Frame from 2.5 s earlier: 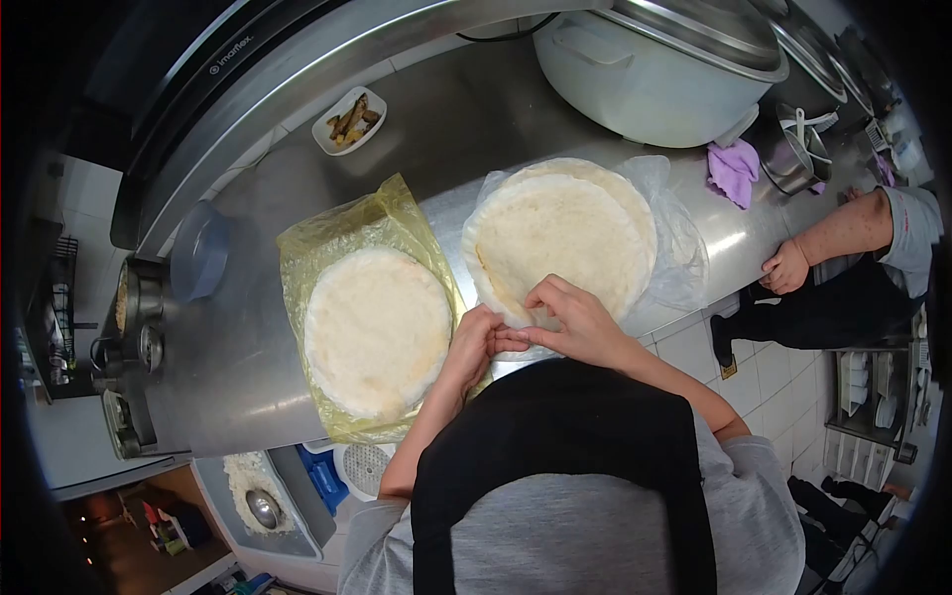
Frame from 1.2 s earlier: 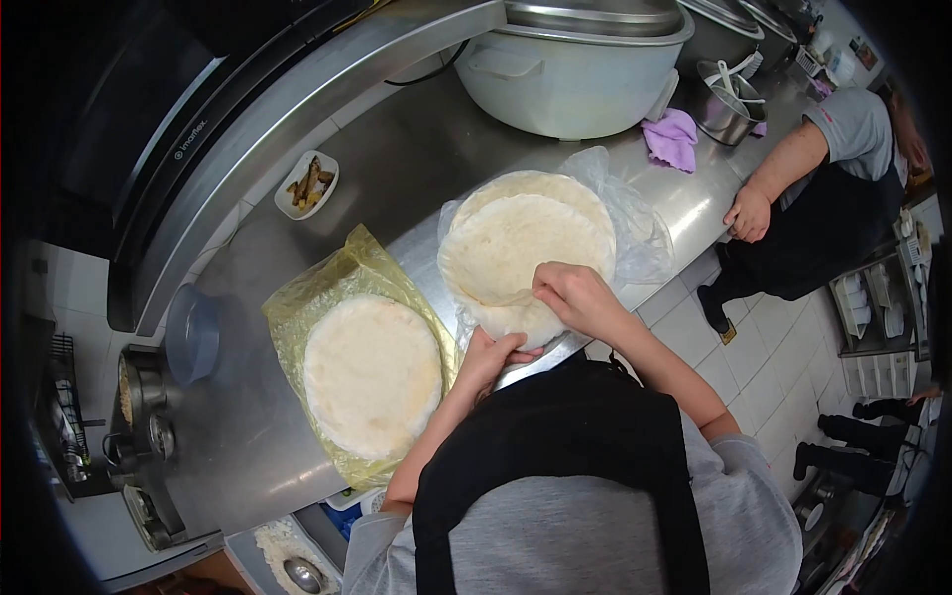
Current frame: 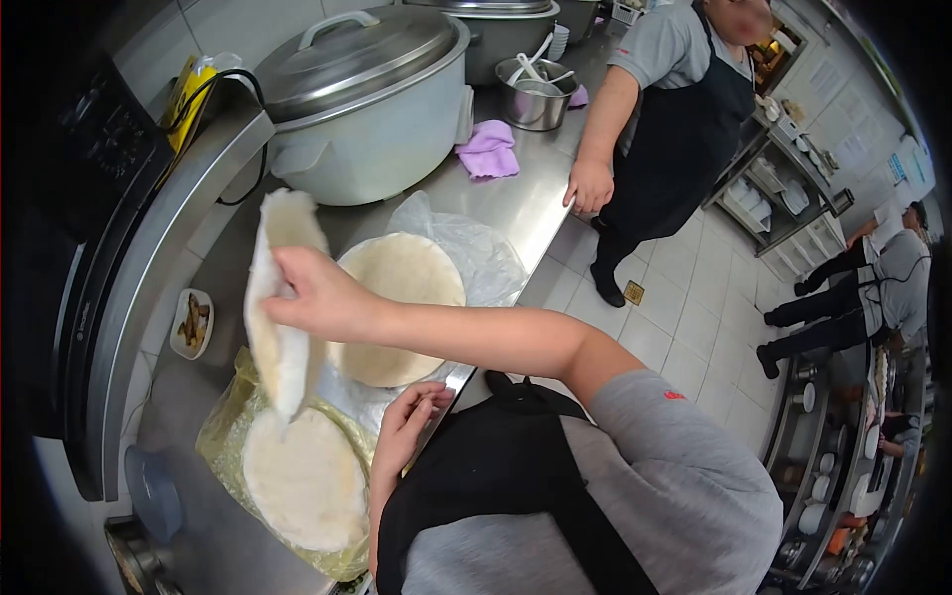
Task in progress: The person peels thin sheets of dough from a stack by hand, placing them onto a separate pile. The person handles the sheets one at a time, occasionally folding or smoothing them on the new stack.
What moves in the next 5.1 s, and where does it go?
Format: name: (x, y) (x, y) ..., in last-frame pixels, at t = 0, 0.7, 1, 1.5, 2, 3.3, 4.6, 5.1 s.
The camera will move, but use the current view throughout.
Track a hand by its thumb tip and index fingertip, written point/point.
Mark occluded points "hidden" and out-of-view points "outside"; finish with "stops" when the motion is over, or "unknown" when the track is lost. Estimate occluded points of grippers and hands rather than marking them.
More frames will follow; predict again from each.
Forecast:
thin round dough sheet: (283, 302) (301, 475) stops
thin round dough sheet: hidden (385, 349) (375, 341) (383, 338) (387, 340) (385, 342) (390, 345) (321, 315)
left hand: (431, 398)/(442, 386) (431, 347)/(413, 321) (433, 351)/(388, 309) (436, 338)/(416, 306) (409, 330)/(405, 317) (426, 312)/(412, 306) (394, 317)/(393, 314) (296, 340)/(304, 324)
right hand: (263, 308)/(265, 293) (434, 334)/(419, 314) (396, 328)/(404, 320) (426, 323)/(426, 314) (435, 313)/(433, 306) (429, 316)/(428, 302) (440, 309)/(432, 294) (316, 293)/(280, 269)

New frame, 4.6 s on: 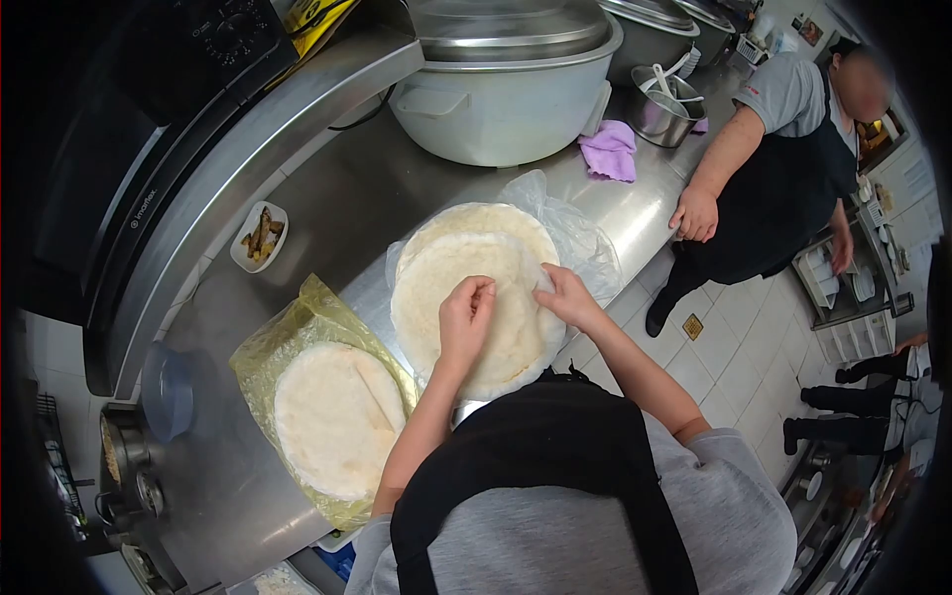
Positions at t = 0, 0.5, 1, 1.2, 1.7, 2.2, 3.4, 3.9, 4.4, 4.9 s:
thin round dough sheet: (476, 314) (425, 267) (491, 280) (491, 280) (484, 279) (481, 283) (483, 283) (486, 282) (481, 285) (479, 286)
left hand: (492, 288)/(490, 285) (379, 283)/(389, 269) (421, 315)/(445, 299) (439, 331)/(451, 315) (473, 348)/(463, 326) (485, 354)/(466, 325) (450, 336)/(423, 311) (452, 334)/(433, 308) (421, 330)/(426, 323) (418, 329)/(427, 325)
right hand: (534, 293)/(528, 275) (457, 248)/(421, 210) (553, 317)/(556, 285) (553, 312)/(571, 260) (515, 332)/(512, 324) (506, 343)/(498, 335) (463, 330)/(465, 323) (456, 320)/(450, 311) (447, 325)/(444, 320) (446, 321)/(441, 317)

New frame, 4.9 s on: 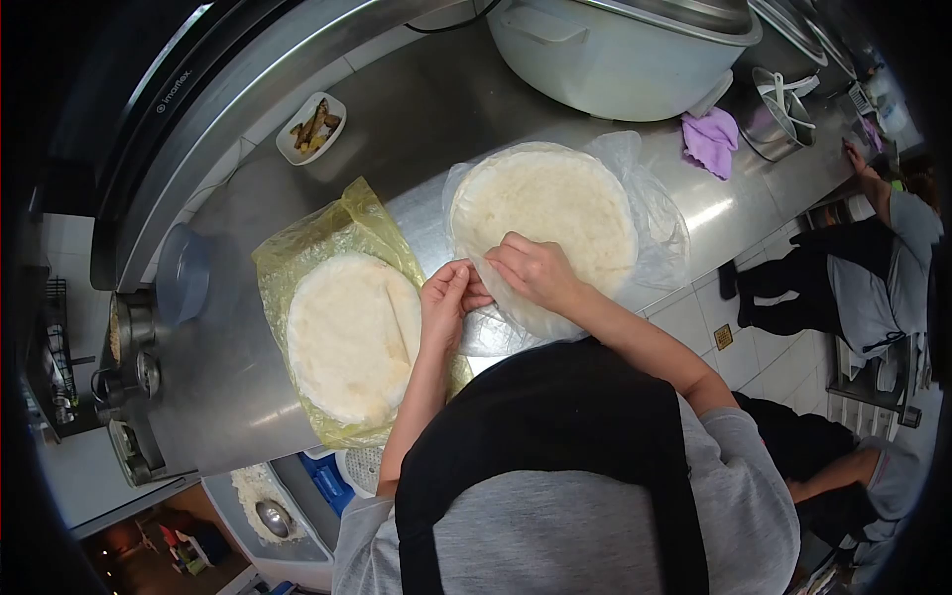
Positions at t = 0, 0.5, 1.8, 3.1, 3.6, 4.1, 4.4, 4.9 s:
thin round dough sheet: (543, 238) (542, 239) (543, 248) (533, 257) (554, 231) (546, 255) (550, 251) (556, 250)
left hand: (464, 266)/(476, 263) (470, 270)/(475, 266) (499, 266)/(498, 268) (508, 224)/(517, 218) (517, 277)/(494, 231) (502, 295)/(485, 263) (490, 254)/(486, 244) (478, 254)/(469, 238)
right hand: (498, 266)/(493, 259) (499, 266)/(494, 259) (519, 275)/(528, 273) (527, 234)/(535, 221) (535, 283)/(530, 282) (557, 226)/(567, 224) (530, 235)/(544, 234) (612, 173)/(626, 182)

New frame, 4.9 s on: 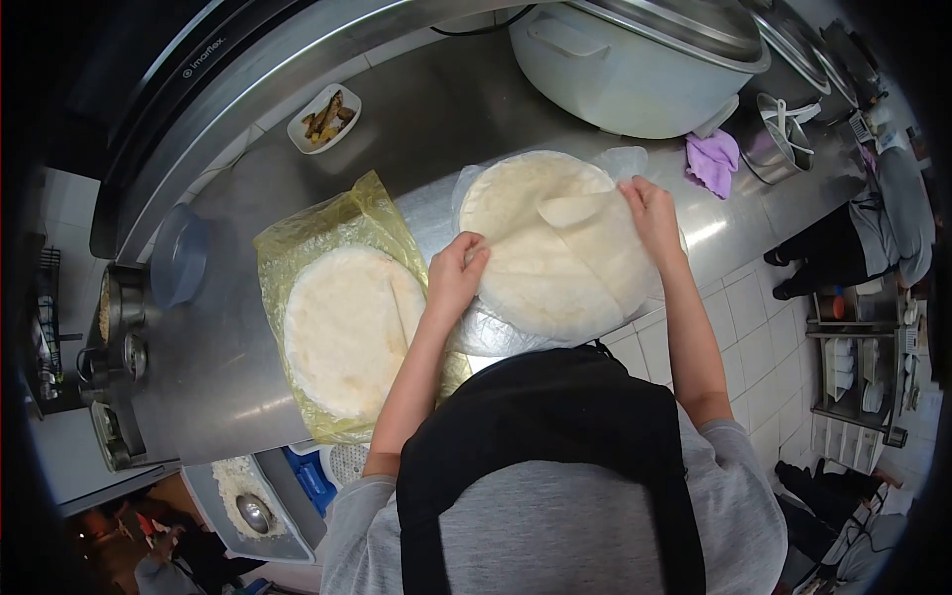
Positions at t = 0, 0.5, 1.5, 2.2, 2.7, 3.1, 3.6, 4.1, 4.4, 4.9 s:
thin round dough sheet: (561, 256) (550, 259) (552, 248) (552, 245) (555, 250) (558, 254) (551, 248) (571, 231) (567, 221) (546, 190)
left hand: (485, 255)/(476, 239) (512, 194)/(493, 178) (580, 268)/(559, 210) (607, 310)/(612, 297) (623, 246)/(612, 245) (618, 250)/(625, 235) (608, 240)/(596, 245) (575, 187)/(569, 204) (549, 159)/(559, 170) (510, 133)/(521, 140)
right hand: (619, 185)/(631, 194) (553, 186)/(567, 178) (628, 245)/(632, 241) (620, 309)/(618, 302) (578, 356)/(573, 324) (583, 350)/(575, 323) (610, 317)/(612, 289) (605, 298)/(618, 257) (572, 288)/(612, 237) (561, 251)/(609, 202)

